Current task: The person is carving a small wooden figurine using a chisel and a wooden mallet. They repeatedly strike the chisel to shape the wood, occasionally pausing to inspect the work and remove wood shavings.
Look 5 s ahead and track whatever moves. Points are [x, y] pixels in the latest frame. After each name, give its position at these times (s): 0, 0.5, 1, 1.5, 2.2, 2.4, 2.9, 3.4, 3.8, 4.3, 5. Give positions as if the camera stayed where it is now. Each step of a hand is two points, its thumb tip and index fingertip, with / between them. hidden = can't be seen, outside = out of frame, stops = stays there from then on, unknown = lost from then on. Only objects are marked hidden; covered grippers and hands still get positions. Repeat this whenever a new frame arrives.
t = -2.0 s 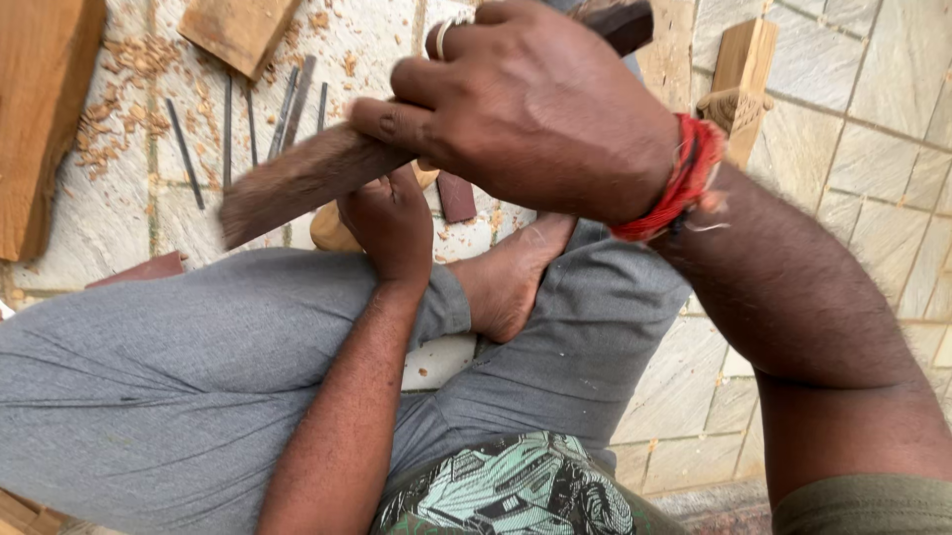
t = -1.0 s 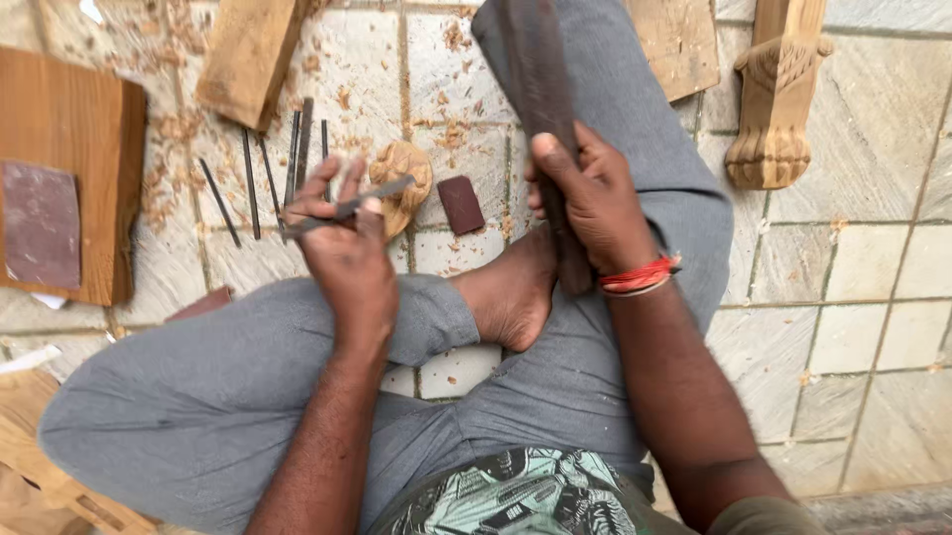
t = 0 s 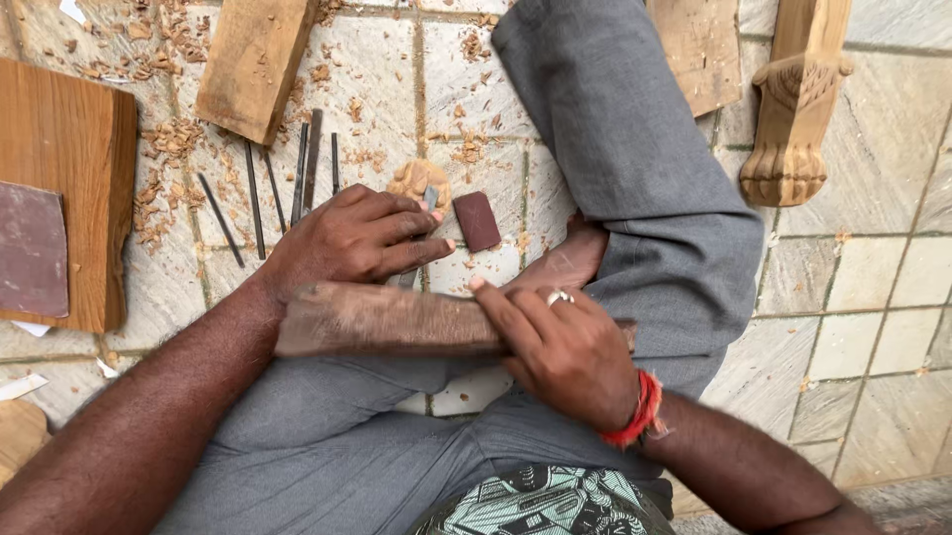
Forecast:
dark wooden mallet: [454, 324] [476, 310] [465, 307] [465, 284] [517, 338] [531, 322] [535, 328] [669, 112] [579, 148] [432, 114] [530, 135]
flat steel chisel: [418, 238] [426, 199] [422, 196] [423, 175] [434, 255] [437, 257] [438, 259] [366, 154] [359, 151] hidden hidden
left hand: [415, 258]/[445, 242] [418, 247]/[445, 231] [413, 244]/[443, 230] [417, 235]/[437, 216] [425, 272]/[457, 250] [428, 268]/[455, 249] [431, 275]/[457, 253] [388, 150]/[381, 124] [392, 159]/[376, 122] [408, 165]/[386, 136] [408, 167]/[401, 148]
right hand: [503, 353]/[483, 284] [518, 332]/[496, 270] [511, 341]/[496, 267] [513, 314]/[496, 257] [530, 302]/[508, 279] [551, 291]/[529, 267] [553, 293]/[537, 273] [606, 156]/[674, 97] [561, 193]/[618, 89] [523, 188]/[547, 118] [572, 154]/[547, 91]

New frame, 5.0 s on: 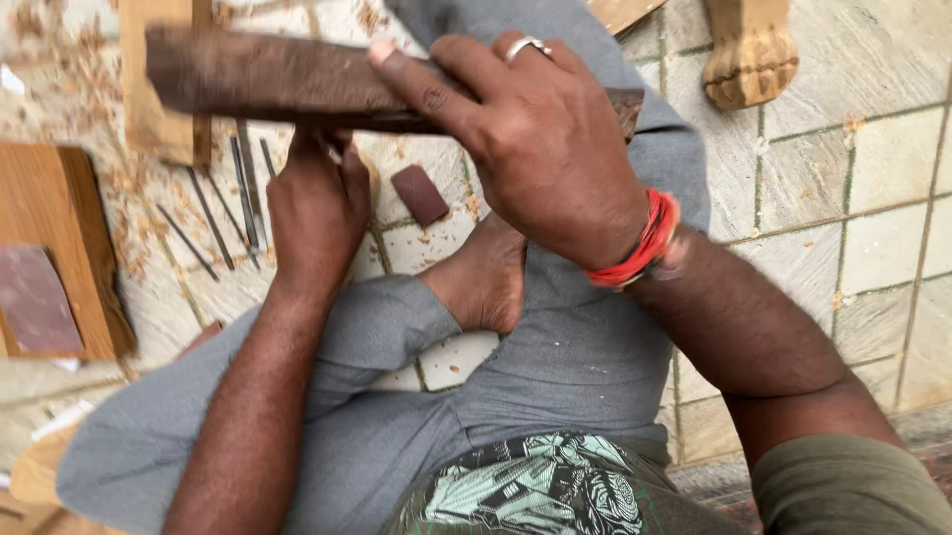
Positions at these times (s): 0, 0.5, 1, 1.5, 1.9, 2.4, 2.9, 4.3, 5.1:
dark wooden mallet: [390, 89] [398, 63] [424, 73] [398, 101] [409, 79] [523, 290] [485, 291] [481, 262] [491, 256]
flat steel chisel: hidden [288, 125] [303, 132] [331, 138] [320, 144] [378, 246] [375, 243] [373, 220] [368, 216]
left hand: [345, 147]/[332, 129] [321, 130]/[317, 121] [333, 139]/[327, 131] [347, 142]/[330, 125] [347, 154]/[344, 140] [376, 241]/[390, 229] [375, 235]/[387, 221] [364, 214]/[382, 198] [361, 210]/[378, 193]
right hand: [453, 100]/[382, 37] [449, 149]/[456, 31] [451, 157]/[459, 44] [446, 166]/[413, 67] [473, 170]/[470, 65] [529, 266]/[511, 243] [480, 260]/[472, 241] [473, 226]/[486, 215] [474, 199]/[490, 198]

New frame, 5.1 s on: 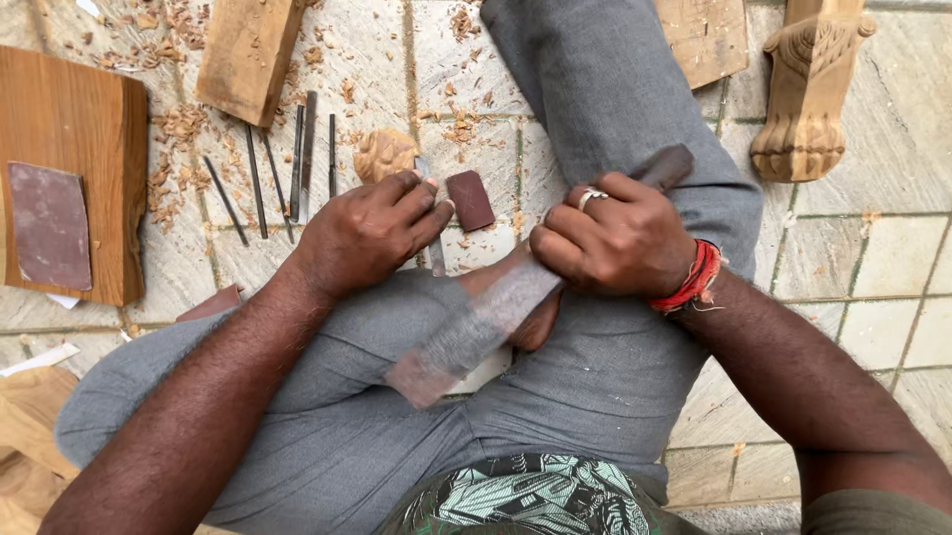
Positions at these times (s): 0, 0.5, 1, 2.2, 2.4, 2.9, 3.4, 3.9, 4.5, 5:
dark wooden mallet: [538, 276] [532, 266] [532, 271] [802, 231] [782, 290] [764, 313] [736, 325] stops
flat steel chisel: [431, 217] [432, 211] [401, 210] [286, 101] [258, 94] [311, 88] [283, 182] stops
carved wooden paw leg: [384, 160] [384, 160] [384, 160] [384, 160] [384, 160] [384, 160] [356, 182] [366, 171] [372, 169] [361, 172]
small maroon sandpaper piece: [470, 201] [470, 201] [470, 201] [470, 201] [470, 201] [470, 201] [454, 166] [508, 100] [488, 94] [459, 102]
left hand: [420, 211]/[440, 197] [419, 206]/[440, 196] [401, 210]/[422, 200] [300, 109]/[290, 93] [303, 150]/[307, 149] [316, 154]/[312, 143] [370, 148]/[358, 170] [397, 171]/[336, 166] [405, 170]/[350, 149] [408, 170]/[351, 144]
right hand: [539, 219]/[555, 221] [541, 211]/[555, 214] [532, 234]/[538, 235] [767, 251]/[791, 243] [755, 293]/[773, 291] [768, 285]/[792, 270] [450, 186]/[481, 150] [463, 122]/[503, 81] [476, 93]/[473, 92] [450, 107]/[466, 106]

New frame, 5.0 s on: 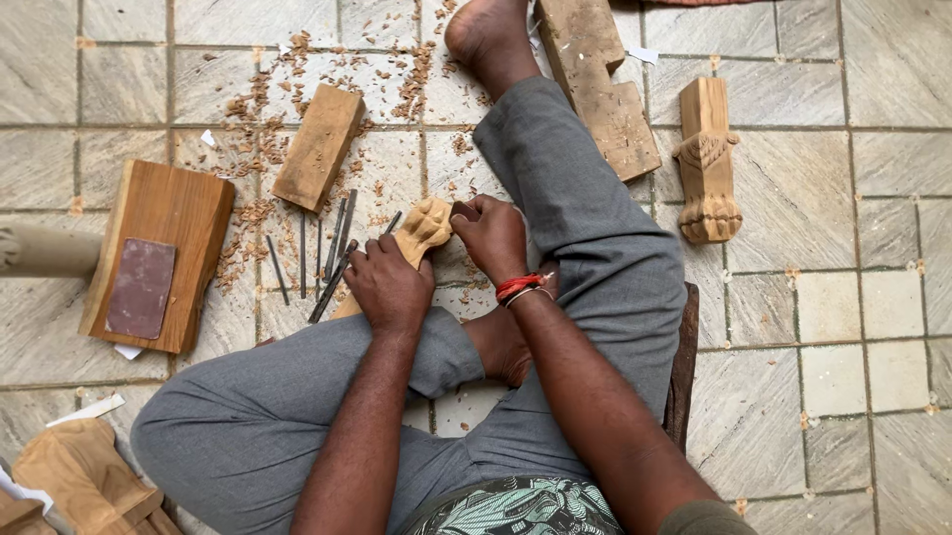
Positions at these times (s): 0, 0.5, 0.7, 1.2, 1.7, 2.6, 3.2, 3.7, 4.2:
carved wooden paw leg: [397, 253] [395, 254] [404, 248] [409, 244] [404, 244] [410, 241] [419, 233] [431, 230] [432, 235]
small maroon sandpaper piece: [463, 213] [479, 194] [472, 214] [429, 205] [428, 189] [425, 206] [457, 218] [477, 190] [464, 206]
left hand: [422, 263]/[382, 244] [417, 257]/[381, 242] [425, 259]/[384, 236] [437, 259]/[396, 258] [435, 257]/[398, 256] [439, 258]/[402, 256] [440, 257]/[401, 249] stops
right hand: [456, 217]/[467, 217] [482, 191]/[485, 192] [476, 197]/[483, 208] [443, 201]/[451, 206] [451, 190]/[453, 190] [444, 205]/[451, 208] [467, 201]/[467, 204] [472, 197]/[476, 197] [462, 215]/[470, 206]

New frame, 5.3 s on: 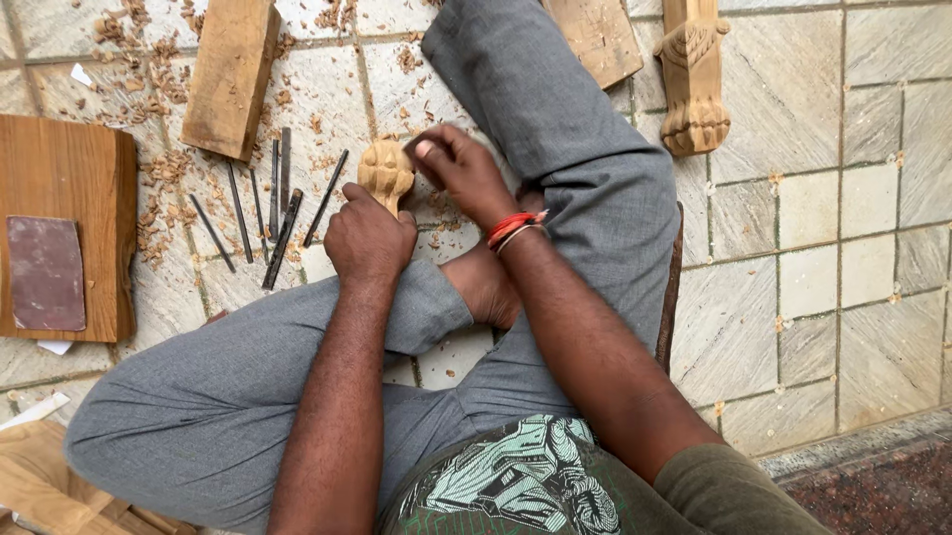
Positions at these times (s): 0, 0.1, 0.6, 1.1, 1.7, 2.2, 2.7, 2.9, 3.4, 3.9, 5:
carved wooden paw leg: [381, 193] [380, 196] [381, 193] [383, 193] [382, 187] [382, 188] [375, 184] [376, 183] [384, 187] [385, 192] [395, 173]
small maroon sandpaper piece: [418, 149] [411, 151] [390, 135] [377, 152] [395, 154] [371, 141] [353, 138] [355, 141] [379, 153] [421, 153] [550, 107]
left hand: [405, 219]/[355, 208] [405, 219]/[354, 208] [405, 216]/[357, 207] [401, 213]/[360, 208] [402, 214]/[358, 208] [401, 214]/[359, 209] [394, 212]/[360, 205] [397, 211]/[357, 207] [396, 211]/[359, 205] [403, 215]/[356, 207] [422, 196]/[376, 169]
right hand: [423, 148]/[420, 146] [414, 149]/[412, 143] [390, 141]/[394, 132] [375, 157]/[380, 149] [387, 152]/[392, 151] [372, 149]/[381, 144] [351, 148]/[356, 139] [354, 152]/[358, 144] [372, 157]/[376, 149] [412, 147]/[418, 144] [533, 109]/[525, 94]

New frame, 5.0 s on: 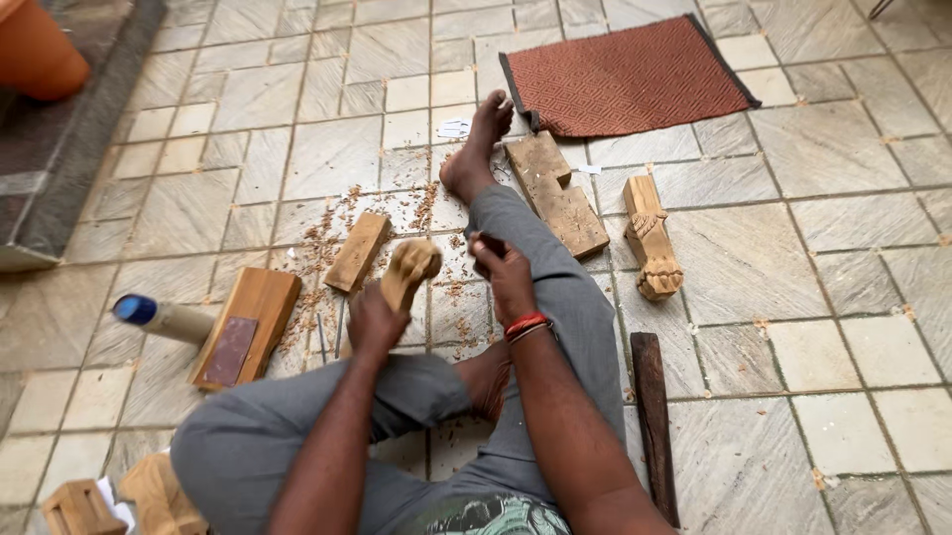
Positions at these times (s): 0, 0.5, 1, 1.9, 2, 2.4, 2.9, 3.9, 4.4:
carved wooden paw leg: [391, 293] [329, 203] [325, 266] [343, 262] [354, 263] [350, 255] [361, 260] stops
small maroon sandpaper piece: [488, 247] [410, 252] [393, 313] [376, 287] [378, 286] [366, 277] [377, 286] [370, 276] [375, 287]
left hand: [408, 309]/[379, 290] [330, 225]/[350, 198] [288, 246]/[324, 240] [335, 230]/[325, 244] [339, 230]/[330, 241] [341, 228]/[339, 239] [346, 229]/[339, 242] [351, 230]/[337, 247] [351, 234]/[334, 250]
right hand: [475, 246]/[473, 240] [385, 279]/[394, 265] [370, 322]/[383, 316] [371, 291]/[387, 291] [367, 288]/[382, 288] [361, 286]/[376, 286] [366, 288]/[378, 286] [364, 278]/[377, 276] [368, 289]/[384, 293]

